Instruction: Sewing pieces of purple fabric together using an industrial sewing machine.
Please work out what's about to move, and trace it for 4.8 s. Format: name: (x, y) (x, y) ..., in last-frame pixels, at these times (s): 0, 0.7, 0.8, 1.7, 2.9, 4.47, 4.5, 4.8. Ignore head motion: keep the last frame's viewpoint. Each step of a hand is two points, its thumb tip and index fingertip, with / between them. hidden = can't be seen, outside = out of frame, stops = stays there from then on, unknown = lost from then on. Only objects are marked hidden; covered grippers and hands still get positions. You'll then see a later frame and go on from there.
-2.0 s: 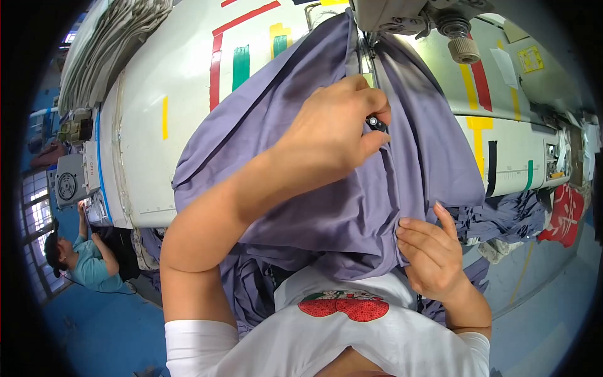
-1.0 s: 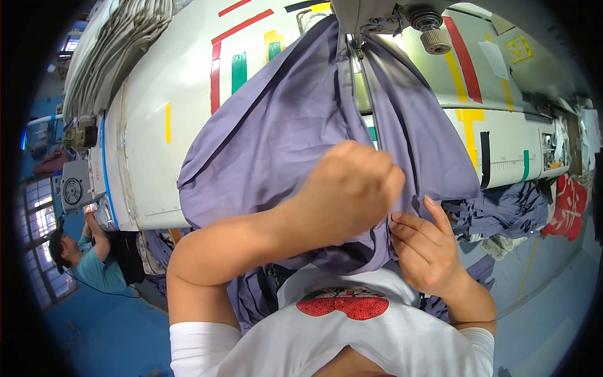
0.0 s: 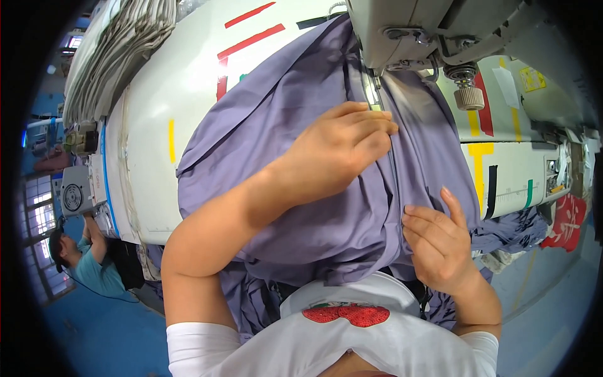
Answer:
purple zippered garment: (339, 170) (342, 168) (342, 168) (340, 154) (337, 160) (331, 139) (331, 139) (325, 138)
left hand: (371, 147)/(379, 146) (370, 118)/(377, 110) (374, 114)/(375, 106) (347, 63)/(364, 61) (367, 157)/(373, 153) (359, 148)/(389, 118) (359, 147)/(389, 117) (352, 143)/(380, 105)
right hand: (411, 240)/(412, 235) (417, 210)/(417, 203) (420, 211)/(415, 203) (419, 217)/(420, 210) (408, 223)/(408, 210) (411, 171)/(410, 158) (411, 170)/(410, 157) (409, 161)/(407, 148)

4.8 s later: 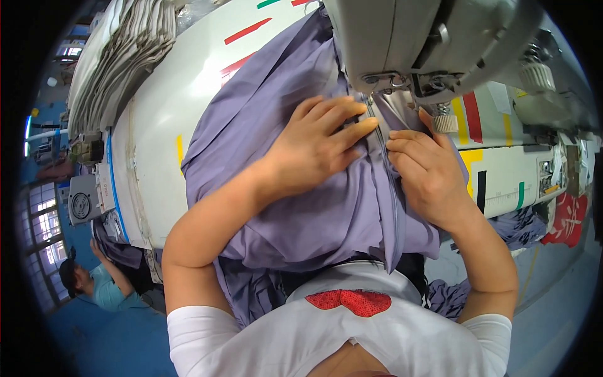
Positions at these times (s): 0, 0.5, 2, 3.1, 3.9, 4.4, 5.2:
purple zippered garment: (325, 151) (328, 167) (334, 201) (325, 222) (313, 225) (289, 227) (321, 263)
left hand: (350, 154)/(375, 120) (254, 186)/(237, 147) (371, 257)/(388, 243) (379, 302)/(387, 299) (328, 285)/(334, 275) (277, 278)/(272, 278) (351, 315)/(357, 318)
right hand: (401, 170)/(399, 159) (479, 180)/(487, 180) (386, 287)/(395, 285) (377, 302)/(382, 301) (401, 307)/(405, 314) (404, 308)/(406, 313) (407, 319)/(406, 324)

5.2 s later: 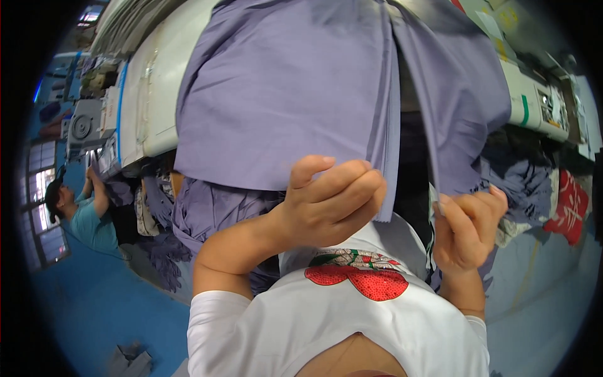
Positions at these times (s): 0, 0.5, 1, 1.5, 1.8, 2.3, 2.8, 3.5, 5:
purple zippered garment: (339, 99) (362, 113) (363, 110) (353, 93) (350, 86) (345, 66) (344, 54) (348, 60) (342, 25)
left hand: (369, 187)/(379, 185) (378, 202)/(386, 203) (379, 205)/(376, 209) (384, 201)/(381, 207) (330, 107)/(321, 66) (448, 49)/(456, 27) (464, 24)/(463, 18) (380, 75)/(398, 54) (376, 53)/(395, 30)
right hand: (437, 210)/(442, 197) (408, 219)/(408, 201) (401, 221)/(405, 204) (395, 190)/(398, 181) (395, 188)/(394, 178) (393, 188)/(389, 178) (411, 190)/(407, 179) (423, 194)/(420, 185) (426, 87)/(424, 76)

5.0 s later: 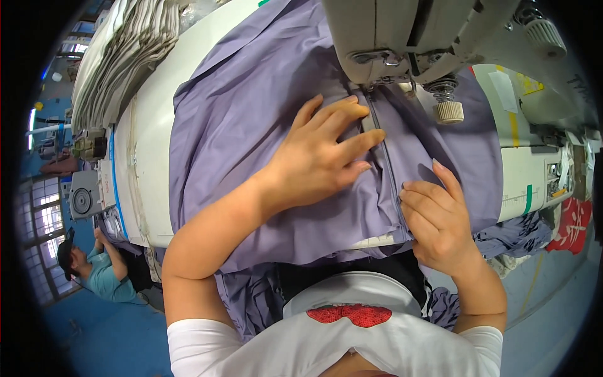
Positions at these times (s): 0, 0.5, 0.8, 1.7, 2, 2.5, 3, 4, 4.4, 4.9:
purple zippered garment: (316, 141) (309, 136) (302, 137) (286, 130) (281, 125) (278, 128) (279, 128) (279, 121) (275, 117) (274, 117)
left hand: (358, 170)/(381, 137) (358, 165)/(380, 133) (358, 165)/(381, 138) (351, 162)/(373, 147) (332, 151)/(344, 138) (351, 155)/(369, 143) (354, 156)/(364, 148) (356, 158)/(377, 145) (353, 140)/(373, 123) (349, 137)/(370, 120)
right hand: (410, 225)/(411, 211) (404, 202)/(404, 186) (398, 186)/(399, 173) (398, 167)/(395, 148) (400, 171)/(395, 151) (400, 183)/(396, 166) (398, 182)/(397, 168) (404, 167)/(402, 154) (411, 147)/(389, 127) (416, 135)/(389, 115)

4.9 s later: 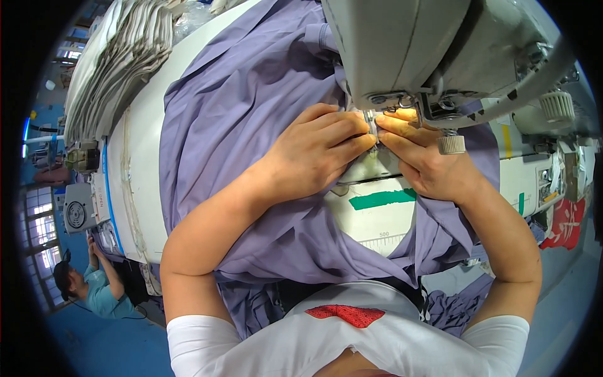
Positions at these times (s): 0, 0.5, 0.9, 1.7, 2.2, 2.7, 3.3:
purple zippered garment: (273, 137) (267, 133) (264, 136) (264, 164) (283, 232) (287, 232) (267, 237)
left hand: (348, 155)/(369, 139) (342, 138)/(361, 124) (342, 125)/(352, 120) (325, 167)/(330, 160) (273, 174)/(267, 146) (276, 120)/(267, 103) (258, 103)/(253, 98)
right hand: (413, 151)/(386, 133) (405, 137)/(378, 117) (399, 128)/(377, 110) (435, 190)/(434, 160) (369, 287)/(358, 279) (271, 156)/(280, 137) (282, 230)/(281, 234)

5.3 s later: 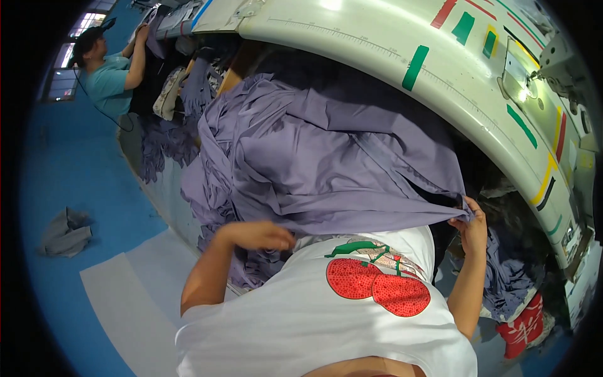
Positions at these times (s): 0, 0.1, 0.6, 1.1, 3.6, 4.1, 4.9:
purple zippered garment: (349, 160) (347, 162) (347, 156) (348, 163) hidden hidden (422, 119)
left hand: (292, 234)/(296, 231) (300, 164)/(306, 159) (305, 62)/(308, 68) (308, 80)/(306, 82) unknown
right hand: (472, 201)/(459, 196) (463, 206)/(455, 197) (453, 196)/(450, 196) (440, 196)/(439, 197) unknown

